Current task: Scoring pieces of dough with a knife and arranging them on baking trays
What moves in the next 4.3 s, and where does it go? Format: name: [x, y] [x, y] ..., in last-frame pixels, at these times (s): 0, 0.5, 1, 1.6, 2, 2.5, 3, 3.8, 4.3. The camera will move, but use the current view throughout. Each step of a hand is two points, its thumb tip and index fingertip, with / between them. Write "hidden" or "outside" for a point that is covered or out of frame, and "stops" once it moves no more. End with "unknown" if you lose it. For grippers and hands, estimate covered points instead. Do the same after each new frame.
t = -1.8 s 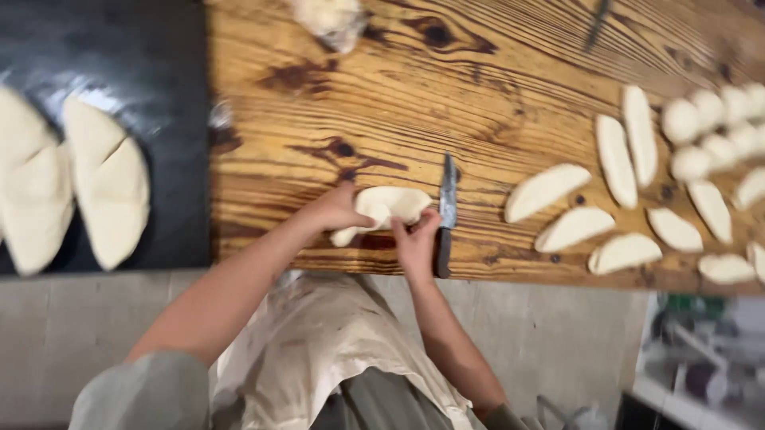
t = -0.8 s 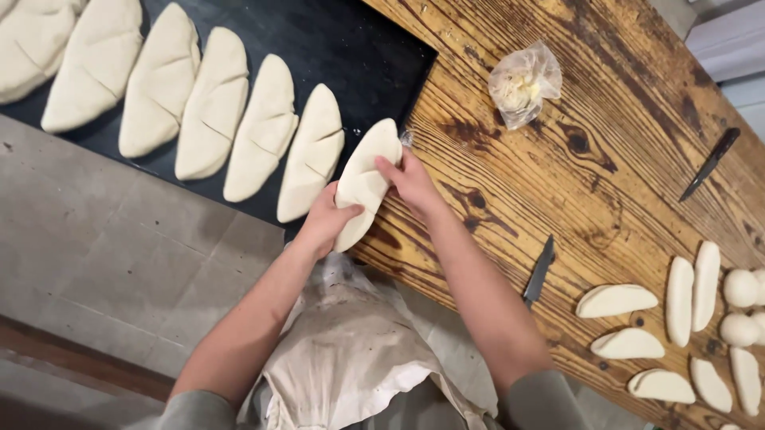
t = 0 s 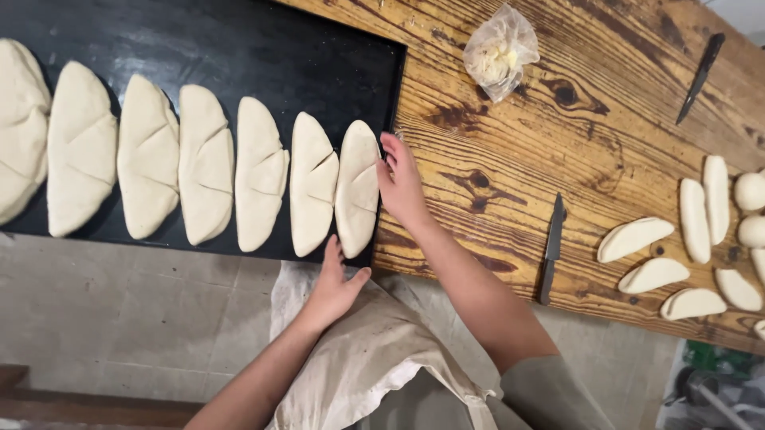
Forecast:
kitchen knife with dark handle: [552, 247] [558, 238] [605, 293] [677, 206] [688, 225] [589, 218] [577, 261] [578, 284] [524, 287]
folded dough piece: [635, 238] [635, 238] [635, 238] [635, 236] [658, 244] [544, 228] [523, 240] [512, 239] [512, 239]
left hand: [369, 270]/[330, 237] [365, 253]/[367, 238] [592, 243]/[591, 233] [637, 255]/[617, 233] [660, 269]/[658, 252] [589, 246]/[589, 243] [554, 280]/[559, 258] [488, 285]/[483, 271] [438, 304]/[440, 293]
right hand: [381, 166]/[385, 136] [543, 251]/[569, 250] [611, 305]/[610, 296] [670, 229]/[680, 221] [682, 249]/[691, 243] [587, 246]/[598, 238] [598, 285]/[590, 265] [606, 317]/[592, 289] [523, 308]/[535, 275]

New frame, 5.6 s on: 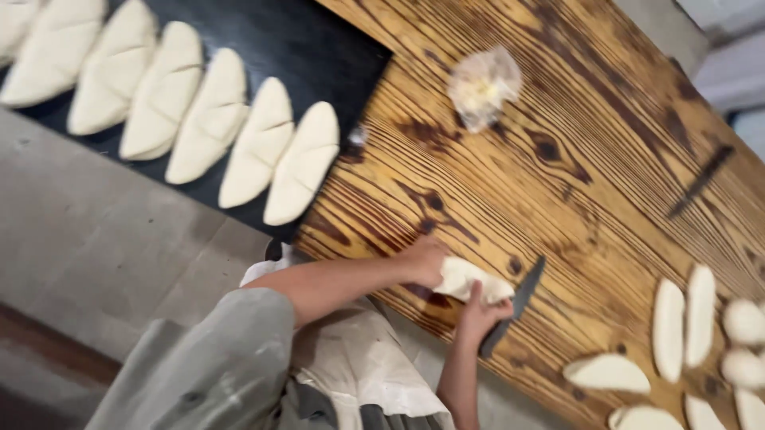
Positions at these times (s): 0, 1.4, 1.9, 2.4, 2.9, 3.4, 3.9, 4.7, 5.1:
kitchen knife with dark handle: [515, 305] [515, 305] [515, 305] [515, 305] [515, 305] [515, 305] [517, 306] [665, 360] [661, 357]
folded dough piece: [471, 281] outside outside outside outside hidden hidden hidden hidden
left hand: [444, 283]/[447, 259] outside outside outside outside [256, 269]/[268, 267] [407, 321]/[413, 322] [619, 392]/[605, 361] [609, 386]/[590, 355]
right hand: [478, 284]/[506, 298] outside outside outside [201, 160]/[207, 147] [322, 402]/[340, 394] [491, 331]/[522, 336] [672, 393]/[679, 390] [645, 392]/[661, 386]

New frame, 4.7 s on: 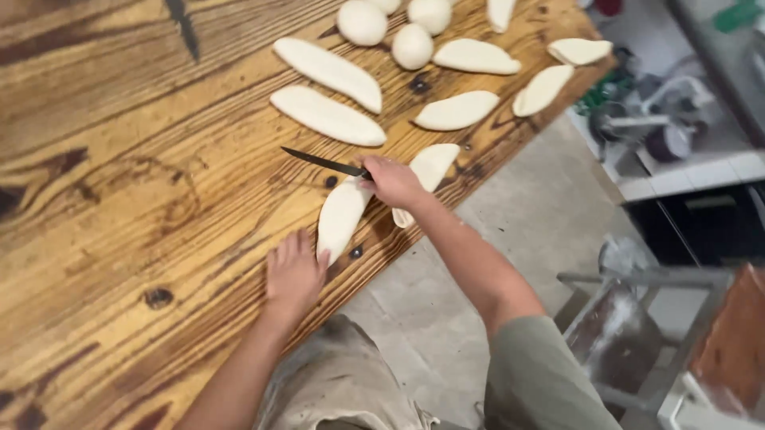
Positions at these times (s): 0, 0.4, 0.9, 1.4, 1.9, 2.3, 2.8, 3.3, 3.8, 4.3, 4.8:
kitchen knife with dark handle: [335, 165] [344, 156] [294, 232] [41, 408] outside outside outside outside outside [141, 375] [141, 375]
folded dough piece: [342, 216] [348, 215] [295, 294] outside outside outside outside outside outside outside outside
left hand: [329, 252]/[308, 237] [347, 231]/[321, 227] [261, 352]/[243, 314] outside outside outside outside outside outside outside outside
right hand: [357, 186]/[363, 171] [362, 200]/[370, 173] [304, 300]/[300, 261] outside outside outside outside outside outside outside/[59, 416] outside

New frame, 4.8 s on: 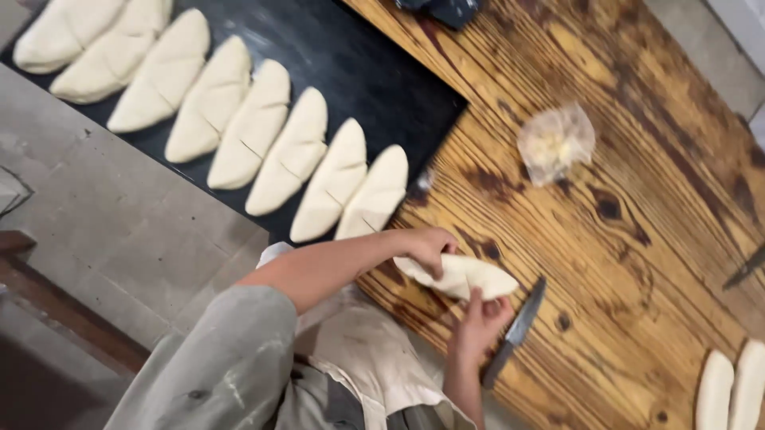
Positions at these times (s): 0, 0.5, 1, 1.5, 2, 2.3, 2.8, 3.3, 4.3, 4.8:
folded dough piece: [460, 276] [337, 127] outside outside outside outside hidden hidden hidden hidden
left hand: [439, 279]/[449, 262] [303, 107]/[323, 95] outside outside outside [230, 117]/[244, 109] unknown
right hand: [479, 289]/[501, 292] [356, 114]/[370, 99] outside outside [282, 20]/[301, 19] [356, 196]/[364, 186] outside outside outside outside

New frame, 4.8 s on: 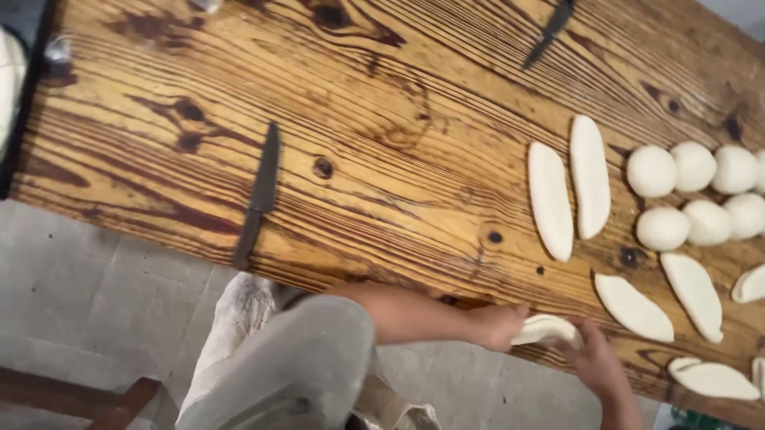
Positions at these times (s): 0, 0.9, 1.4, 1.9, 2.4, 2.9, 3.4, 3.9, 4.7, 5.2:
kitchen knife with dark handle: [259, 195] [269, 161] [231, 182] [161, 138] [112, 170] [52, 167] [235, 161] [246, 178] stops
folded dough piece: [546, 330] [144, 125] [164, 130] [164, 130] [164, 130] [164, 130] [156, 128] [201, 147] [10, 51] outside
left hand: [509, 344]/[519, 317] [89, 177]/[92, 137] [81, 179]/[90, 147] [55, 198]/[66, 179] outside/[5, 183] outside [33, 112]/[47, 77] [112, 136]/[125, 103] outside outside
right hand: [548, 337]/[556, 322] [198, 195]/[229, 156] [172, 192]/[194, 167] [142, 175]/[128, 135] [39, 197]/[69, 151] outside/[18, 120] [175, 183]/[202, 161] [180, 147]/[217, 150] outside outside

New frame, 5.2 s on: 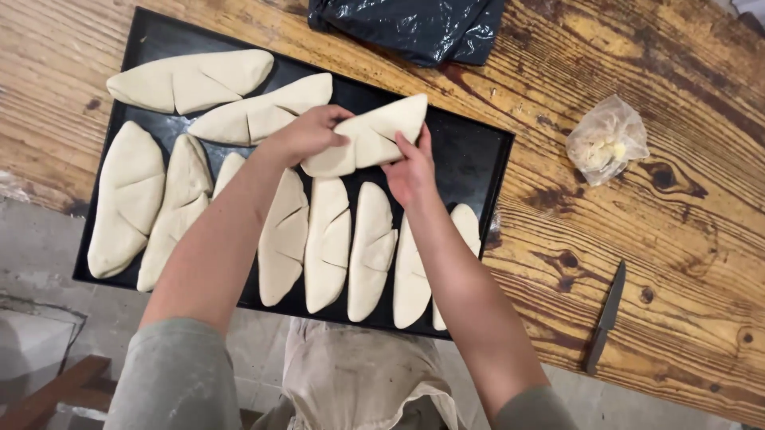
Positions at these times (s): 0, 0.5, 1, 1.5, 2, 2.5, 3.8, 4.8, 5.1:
kitchen knife with dark handle: [607, 315] [607, 315] [607, 315] [615, 320] [648, 415] outside [696, 292] [620, 303] [629, 314]
folded dough piece: [368, 137] [363, 131] [343, 116] stops
long folded dough piece: outside outside outside outside outside outside [650, 297] [595, 282] [595, 282]
left hand: [350, 142]/[358, 117] [340, 156]/[334, 123] [428, 304]/[436, 291] [537, 358]/[540, 347] [732, 393]/[729, 384] outside [657, 307]/[673, 300] [561, 326]/[568, 310] [553, 320]/[561, 311]
right hand: [397, 132]/[418, 117] [377, 138]/[409, 129] [566, 294]/[584, 286] [625, 374]/[632, 367] outside outside [687, 339]/[700, 327] [662, 354]/[646, 321] [669, 375]/[654, 339]

